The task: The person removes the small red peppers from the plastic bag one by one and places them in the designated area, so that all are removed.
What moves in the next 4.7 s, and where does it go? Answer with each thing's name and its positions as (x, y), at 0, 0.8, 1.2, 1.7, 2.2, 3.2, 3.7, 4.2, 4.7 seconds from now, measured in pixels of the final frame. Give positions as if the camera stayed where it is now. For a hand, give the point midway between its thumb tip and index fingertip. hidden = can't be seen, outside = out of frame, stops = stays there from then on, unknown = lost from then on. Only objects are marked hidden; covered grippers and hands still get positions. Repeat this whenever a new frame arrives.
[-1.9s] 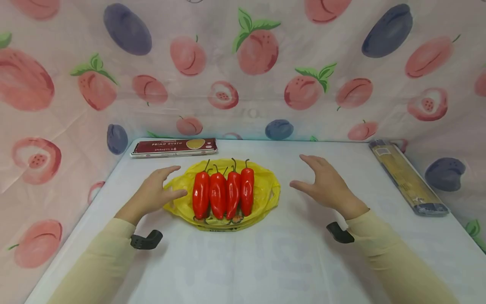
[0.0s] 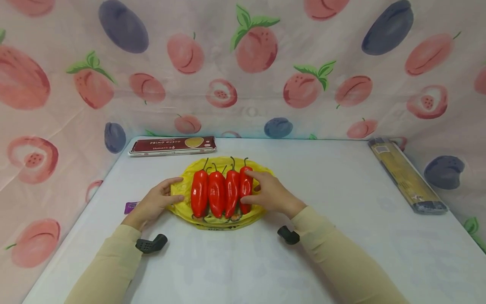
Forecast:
small red pepper: (246, 188) (246, 187) (248, 186) (254, 182) (266, 177) (299, 177) (314, 177) (327, 178) (339, 181)
right hand: (244, 186) (242, 186) (244, 184) (251, 181) (264, 176) (297, 175) (313, 175) (324, 177) (337, 178)

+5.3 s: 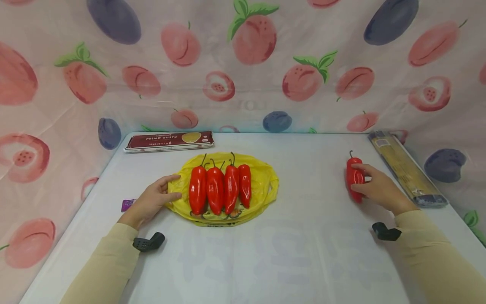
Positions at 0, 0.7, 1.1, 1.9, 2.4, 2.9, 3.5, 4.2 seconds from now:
small red pepper: (355, 178) (364, 180) (367, 181) (371, 179) stops
right hand: (353, 176) (364, 179) (369, 180) (374, 178) (374, 175) (376, 175) (375, 174) (359, 160)

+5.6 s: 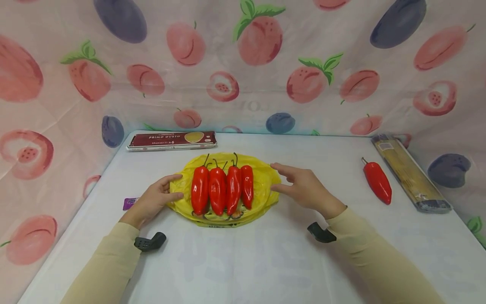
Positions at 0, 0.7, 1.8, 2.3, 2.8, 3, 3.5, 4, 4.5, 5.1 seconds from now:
small red pepper: (234, 187) (234, 187) (234, 187) (233, 188) (234, 188) (234, 188) (234, 187) (235, 186) (237, 184) (243, 183)
right hand: (272, 177) (253, 182) (232, 182) (228, 183) (228, 184) (228, 185) (230, 185) (231, 184) (233, 181) (238, 178)

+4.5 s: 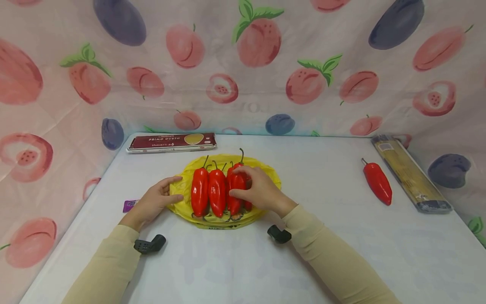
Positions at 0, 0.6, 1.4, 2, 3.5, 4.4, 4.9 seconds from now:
small red pepper: (237, 186) (243, 184) (253, 181) (274, 178) (324, 181) (345, 185) (349, 187)
right hand: (233, 182) (237, 179) (249, 176) (270, 174) (322, 177) (342, 180) (346, 182)

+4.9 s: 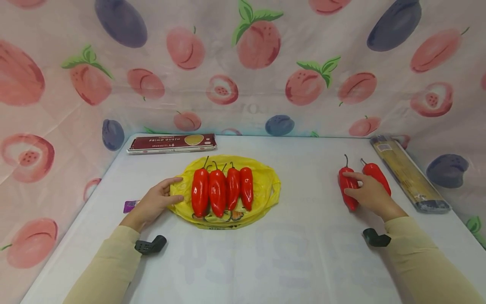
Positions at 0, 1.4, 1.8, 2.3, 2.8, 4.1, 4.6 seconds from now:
small red pepper: (349, 187) (351, 181) stops
right hand: (345, 182) (352, 175) (353, 174) (354, 174) (356, 174) (352, 151) (315, 156)

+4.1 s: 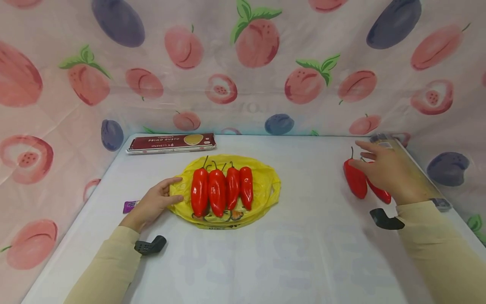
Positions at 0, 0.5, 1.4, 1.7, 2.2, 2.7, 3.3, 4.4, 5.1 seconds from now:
small red pepper: (216, 192) (216, 192) (216, 192) (216, 192) (216, 192) (217, 192) (217, 192) (223, 189) (242, 180)
right hand: (352, 150) (315, 155) (254, 176) (240, 179) (221, 184) (215, 187) (211, 189) (220, 183) (240, 173)

